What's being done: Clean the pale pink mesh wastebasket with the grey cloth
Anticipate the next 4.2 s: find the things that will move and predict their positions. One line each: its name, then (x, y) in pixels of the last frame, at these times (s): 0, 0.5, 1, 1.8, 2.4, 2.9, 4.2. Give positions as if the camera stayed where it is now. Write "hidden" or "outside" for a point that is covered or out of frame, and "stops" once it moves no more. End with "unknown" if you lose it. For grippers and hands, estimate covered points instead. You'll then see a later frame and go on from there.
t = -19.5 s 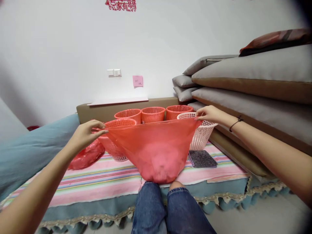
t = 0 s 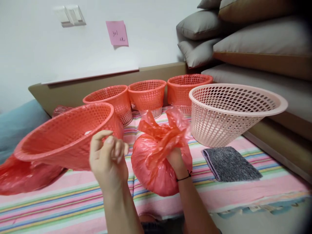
filled red plastic trash bag: hidden hidden (163, 165) (162, 163) (164, 162) (164, 163) (165, 157)

